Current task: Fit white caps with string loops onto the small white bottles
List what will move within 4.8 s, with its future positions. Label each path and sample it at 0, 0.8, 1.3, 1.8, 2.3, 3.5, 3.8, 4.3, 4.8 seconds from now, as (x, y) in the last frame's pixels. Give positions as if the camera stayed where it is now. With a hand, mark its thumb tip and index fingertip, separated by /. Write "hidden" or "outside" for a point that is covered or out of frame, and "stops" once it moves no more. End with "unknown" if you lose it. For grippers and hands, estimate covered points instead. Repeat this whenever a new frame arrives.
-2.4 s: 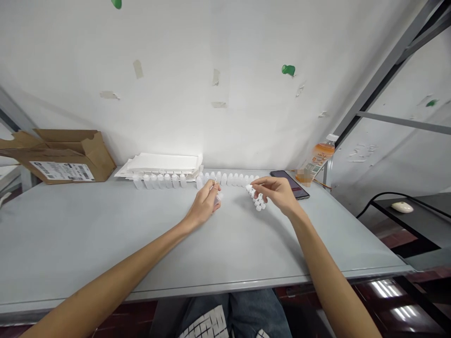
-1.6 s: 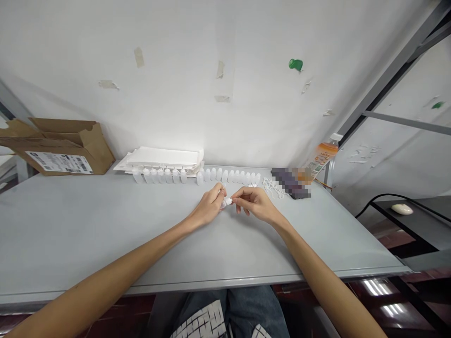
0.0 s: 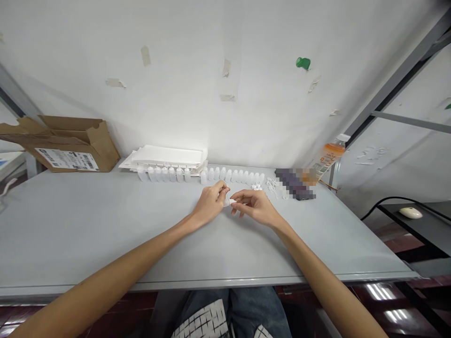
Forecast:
white pointed cap: (232, 202) (233, 204) (231, 202) (231, 200) (232, 198) (231, 197) (233, 204) (234, 211) (232, 200)
left hand: (227, 189)/(229, 196) (228, 191)/(230, 198) (227, 190)/(229, 197) (229, 189)/(229, 196) (227, 188)/(230, 194) (229, 188)/(231, 195) (232, 191)/(231, 199) (232, 197)/(233, 205) (232, 183)/(233, 196)
right hand: (231, 204)/(230, 204) (231, 199)/(234, 211) (230, 200)/(239, 216) (232, 201)/(235, 209) (231, 196)/(239, 212) (231, 193)/(240, 212) (239, 187)/(240, 195) (235, 195)/(234, 196) (243, 189)/(242, 192)

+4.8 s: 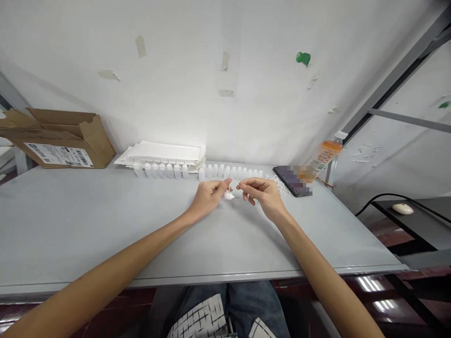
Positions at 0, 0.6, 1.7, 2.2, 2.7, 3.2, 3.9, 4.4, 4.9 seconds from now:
small white bottle: (226, 194) (223, 186) (224, 186) (224, 186) (223, 186) (224, 188) (224, 190) (223, 180) (150, 185)
white pointed cap: (230, 196) (229, 187) (229, 187) (229, 187) (229, 187) (228, 189) (230, 191) (229, 177) (153, 180)
left hand: (231, 179)/(232, 193) (229, 178)/(220, 192) (227, 175)/(218, 189) (227, 176)/(219, 189) (226, 175)/(219, 189) (225, 177)/(218, 192) (227, 177)/(221, 192) (225, 182)/(228, 183) (162, 187)/(158, 182)
right hand: (242, 185)/(240, 188) (240, 186)/(238, 188) (240, 186)/(237, 188) (240, 186)/(238, 188) (239, 186)/(237, 189) (236, 188)/(234, 192) (235, 188)/(234, 192) (254, 176)/(249, 176) (264, 173)/(261, 173)

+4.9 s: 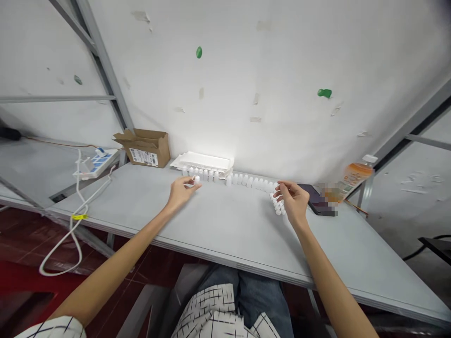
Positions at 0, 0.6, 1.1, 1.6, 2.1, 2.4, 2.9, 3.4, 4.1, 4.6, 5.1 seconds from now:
small white bottle: (195, 181) (181, 175) stops
white pointed cap: (197, 178) (180, 171) stops
small white bottle: (229, 180) (229, 180) (229, 180) hidden hidden hidden (236, 187) (241, 186) (250, 198) stops
thin white string loop: hidden hidden hidden hidden hidden hidden hidden (288, 191) (258, 197) stops
left hand: (202, 184)/(198, 181) (184, 180)/(181, 173) (182, 184)/(172, 171) (230, 179)/(227, 169) (232, 179)/(231, 176) (230, 178)/(231, 177) (238, 187)/(238, 187) (246, 187)/(238, 192) (253, 201)/(243, 205) (253, 201)/(250, 203) (253, 203)/(251, 202)
right hand: (281, 185)/(278, 184) (279, 186)/(276, 186) (278, 187)/(273, 187) (281, 187)/(276, 187) (295, 184)/(291, 184) (305, 184)/(302, 184) (294, 203)/(290, 203) (289, 190)/(287, 191) (259, 197)/(256, 199) (256, 194)/(256, 195) (254, 199)/(252, 199)

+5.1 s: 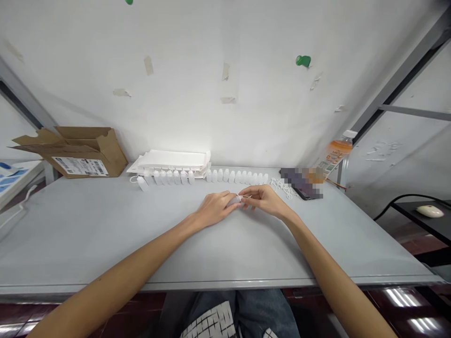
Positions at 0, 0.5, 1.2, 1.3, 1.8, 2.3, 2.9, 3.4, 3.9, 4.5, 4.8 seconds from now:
left hand: (239, 203)/(237, 201) (237, 204)/(235, 202) (238, 205)/(235, 201) (239, 205)/(234, 202) (236, 199)/(235, 197) (239, 195)/(242, 192) stops
right hand: (240, 200)/(238, 199) (238, 200)/(234, 198) (239, 199)/(235, 199) (240, 200)/(236, 199) (238, 196)/(239, 197) (241, 193)/(239, 190) (242, 192)/(240, 192) (240, 198)/(241, 195) (241, 193)/(242, 191) (239, 195)/(236, 194) (239, 195)/(239, 194)

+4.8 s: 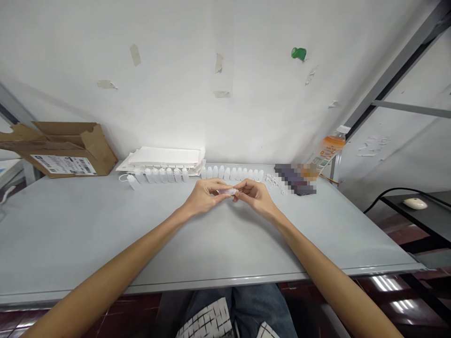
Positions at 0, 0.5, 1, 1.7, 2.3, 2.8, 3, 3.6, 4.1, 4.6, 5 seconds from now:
white pointed cap: hidden hidden hidden hidden (268, 202) (268, 202) (268, 202) (266, 200) (241, 190) (237, 193) (236, 196)
left hand: (232, 195)/(235, 189) (230, 192)/(236, 191) (232, 191)/(235, 188) (229, 196)/(233, 187) (231, 199)/(230, 195) (231, 196)/(232, 189) (231, 195)/(231, 192) (231, 197)/(229, 189) (234, 203)/(229, 194) (236, 206)/(233, 197) (236, 206)/(233, 197)
right hand: (233, 192)/(233, 192) (234, 190)/(234, 190) (234, 190)/(231, 190) (236, 187)/(233, 188) (269, 180)/(268, 185) (266, 192)/(269, 195) (266, 198)/(267, 199) (265, 199)/(265, 201) (246, 184)/(247, 188) (241, 188)/(241, 192) (238, 193)/(239, 195)

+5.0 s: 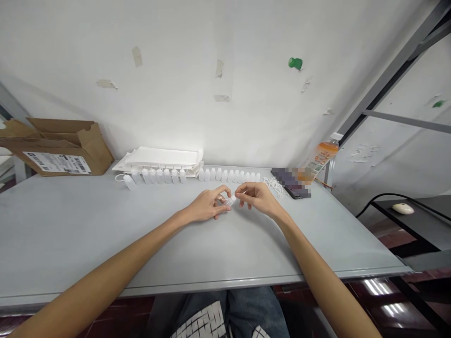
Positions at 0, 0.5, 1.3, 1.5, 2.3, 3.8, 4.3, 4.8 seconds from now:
small white bottle: (228, 203) (228, 201) (230, 202) (230, 200) (230, 198) (231, 199) (232, 196) (225, 187)
white pointed cap: (233, 198) (233, 198) (236, 200) (236, 197) (235, 196) (236, 197) (236, 195) (231, 184)
left hand: (233, 208)/(230, 199) (232, 205)/(229, 200) (234, 208)/(234, 201) (234, 205)/(233, 200) (230, 201)/(234, 196) (232, 200)/(234, 204) (233, 199)/(236, 199) (229, 187)/(231, 179)
right hand: (235, 195)/(236, 197) (234, 199)/(233, 199) (234, 191)/(248, 206) (237, 189)/(244, 203) (234, 188)/(245, 205) (233, 189)/(244, 205) (235, 188)/(245, 204) (248, 178)/(245, 177)

